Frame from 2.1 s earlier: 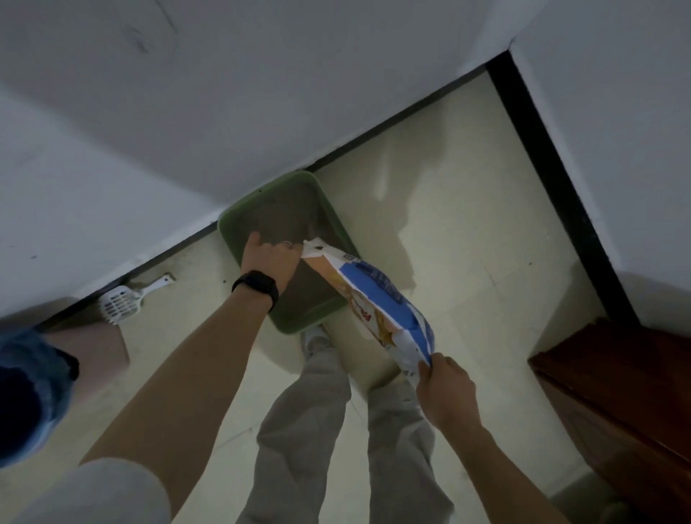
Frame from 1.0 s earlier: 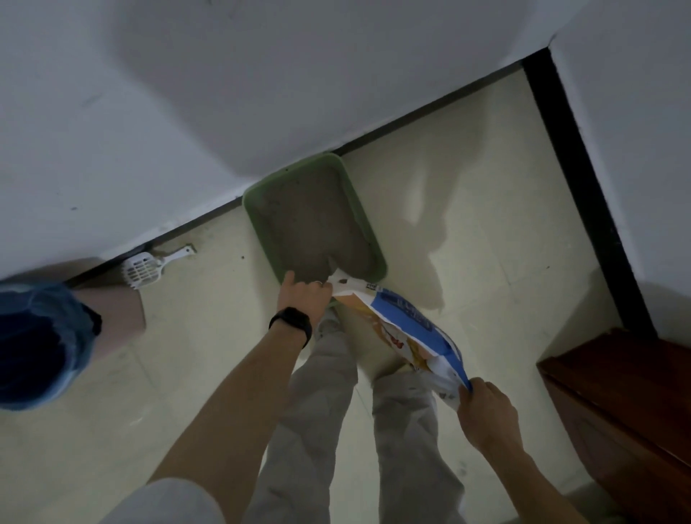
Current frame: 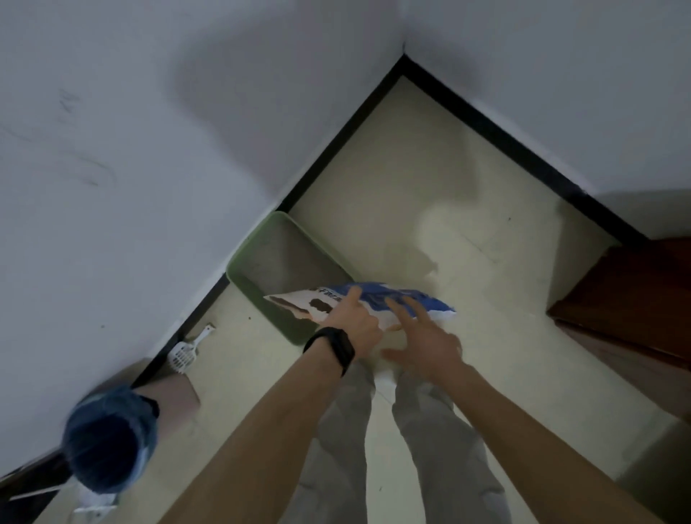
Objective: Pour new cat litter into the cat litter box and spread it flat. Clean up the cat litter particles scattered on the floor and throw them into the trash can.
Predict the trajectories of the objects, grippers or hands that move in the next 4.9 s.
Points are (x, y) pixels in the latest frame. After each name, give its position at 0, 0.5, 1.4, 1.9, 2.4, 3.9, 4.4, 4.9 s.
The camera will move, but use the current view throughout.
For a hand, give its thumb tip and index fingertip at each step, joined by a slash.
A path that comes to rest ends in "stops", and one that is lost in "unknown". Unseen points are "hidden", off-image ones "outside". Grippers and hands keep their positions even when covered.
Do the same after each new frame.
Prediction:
blue, white and orange cat litter bag: (362, 303) (370, 285) (392, 253) (421, 189) (413, 130) (399, 79) stops
left hand: (360, 329)/(351, 339) (331, 297)/(331, 290) (342, 225)/(336, 235) (375, 133)/(373, 144) (354, 71)/(355, 80) outside outside (168, 478)/(169, 456)
right hand: (379, 348)/(390, 297) (365, 304)/(358, 313) (483, 202)/(475, 211) (516, 69)/(505, 83) outside/(462, 6) outside outside (204, 452)/(204, 427)

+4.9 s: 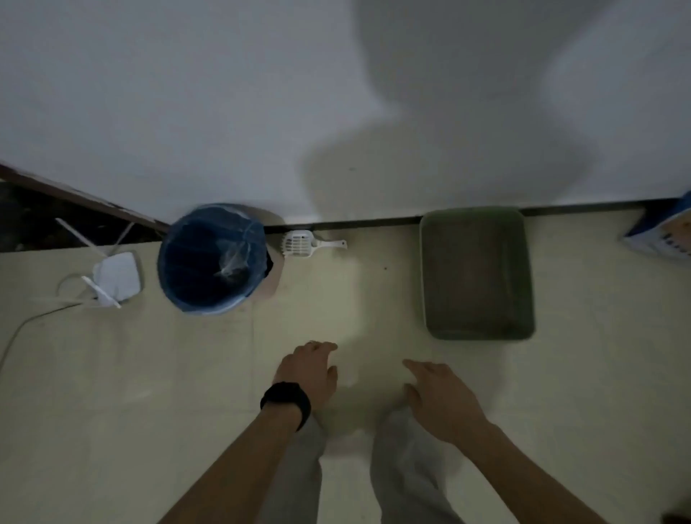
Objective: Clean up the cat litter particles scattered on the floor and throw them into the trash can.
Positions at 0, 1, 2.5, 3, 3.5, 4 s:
left hand: (334, 363)/(335, 341) (372, 283)/(371, 282) (332, 266)/(331, 261) (350, 277)/(343, 258) (364, 290)/(365, 271) (366, 282)/(371, 266)
right hand: (408, 379)/(405, 353) (384, 272)/(388, 268) (357, 259)/(363, 252) (388, 296)/(410, 287) (390, 250)/(405, 238) (377, 282)/(380, 269)

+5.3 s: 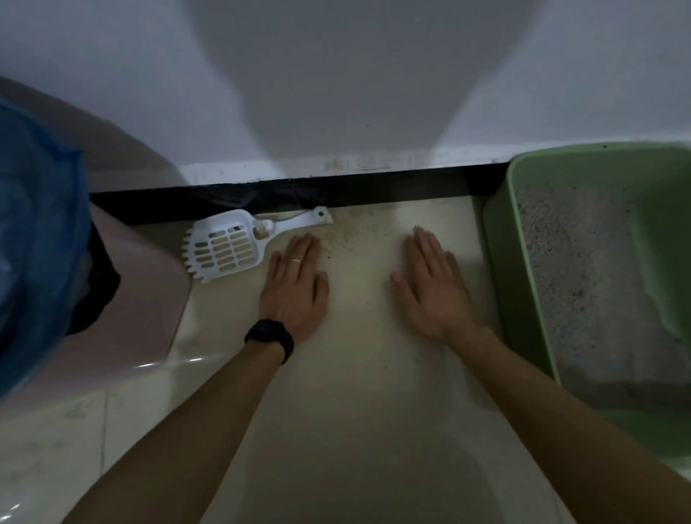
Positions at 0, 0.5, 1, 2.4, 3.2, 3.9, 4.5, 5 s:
left hand: (321, 272)/(313, 239) (356, 320)/(354, 280) (397, 361)/(402, 323) (388, 373)/(388, 358) (365, 374)/(367, 374) (325, 223)/(318, 229) outside (23, 170)/(48, 106)
right hand: (397, 273)/(410, 237) (416, 319)/(422, 282) (436, 341)/(442, 308) (400, 356)/(402, 335) (431, 387)/(433, 382) (390, 230)/(390, 248) outside (236, 96)/(231, 98)

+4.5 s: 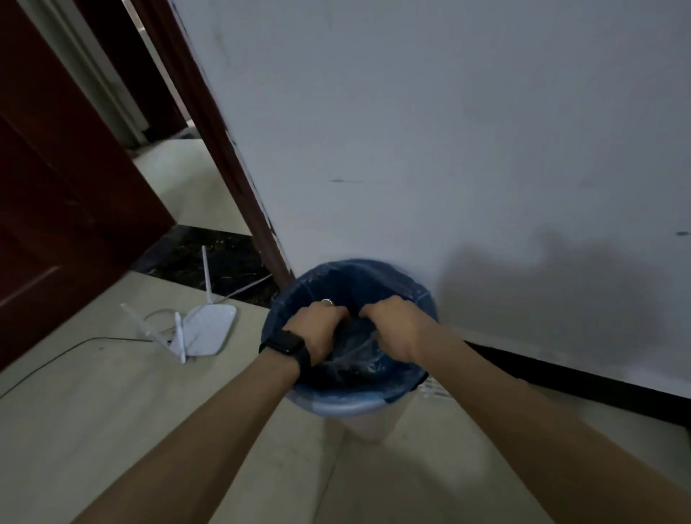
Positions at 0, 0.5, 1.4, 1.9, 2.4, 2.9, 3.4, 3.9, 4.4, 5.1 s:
left hand: (332, 334)/(347, 323) (482, 337)/(488, 320) outside outside outside outside (519, 488)/(514, 485) (366, 300)/(360, 310) (349, 315)/(329, 329) (460, 521)/(454, 514)
right hand: (380, 330)/(367, 319) (535, 324)/(528, 322) outside outside outside outside (603, 492)/(607, 521) (396, 306)/(403, 317) (387, 326)/(371, 310) outside

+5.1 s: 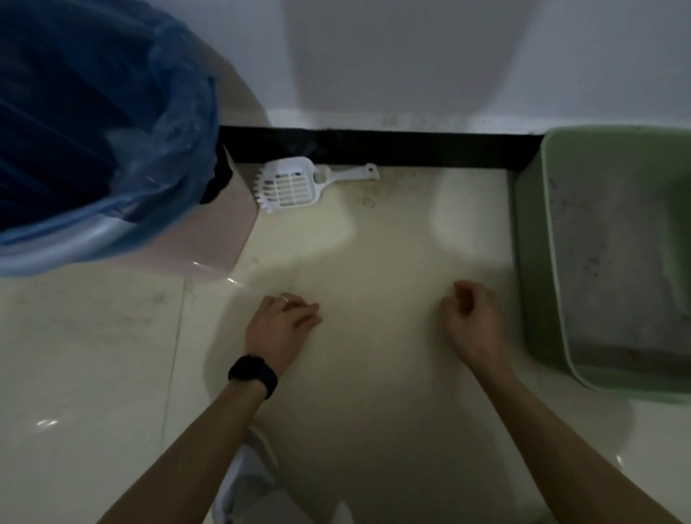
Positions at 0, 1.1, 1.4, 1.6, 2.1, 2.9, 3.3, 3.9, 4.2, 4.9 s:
left hand: (318, 315)/(315, 311) (404, 285)/(398, 288) (418, 288)/(415, 290) (419, 286)/(417, 287) (396, 281)/(393, 281) (335, 205)/(331, 209) (4, 53)/outside (134, 67)/outside (400, 312)/(400, 276) (445, 317)/(442, 314)
right hand: (448, 302)/(456, 287) (432, 289)/(432, 288) (439, 293)/(440, 290) (438, 303)/(445, 289) (432, 287)/(432, 280) (426, 189)/(426, 210) (49, 33)/(115, 81) (266, 11)/(272, 15) (451, 287)/(451, 276) (455, 331)/(455, 329)

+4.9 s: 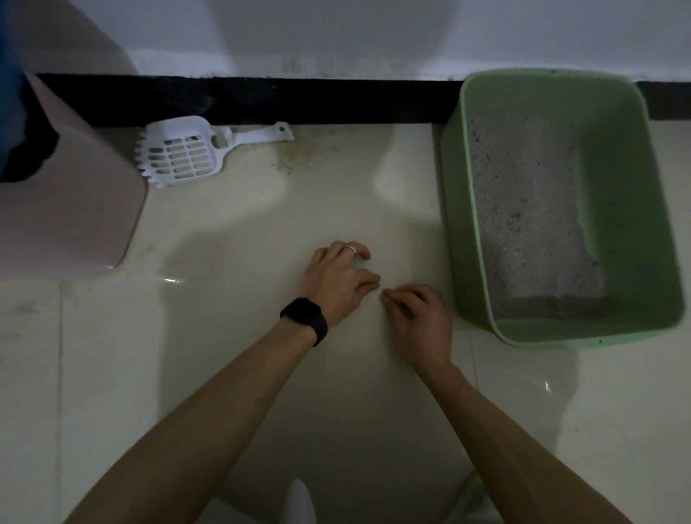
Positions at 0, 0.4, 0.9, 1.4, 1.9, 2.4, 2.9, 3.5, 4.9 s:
left hand: (376, 284)/(374, 282) (365, 276)/(360, 280) (370, 290)/(366, 294) (351, 243)/(349, 245) (349, 249)/(353, 245) (306, 257)/(310, 258) outside outside (327, 272)/(319, 237)
right hand: (387, 298)/(388, 296) (391, 292)/(394, 295) (388, 287)/(390, 287) (387, 282)/(388, 289) (377, 292)/(381, 294) (380, 295)/(380, 298) outside outside (368, 249)/(372, 253)

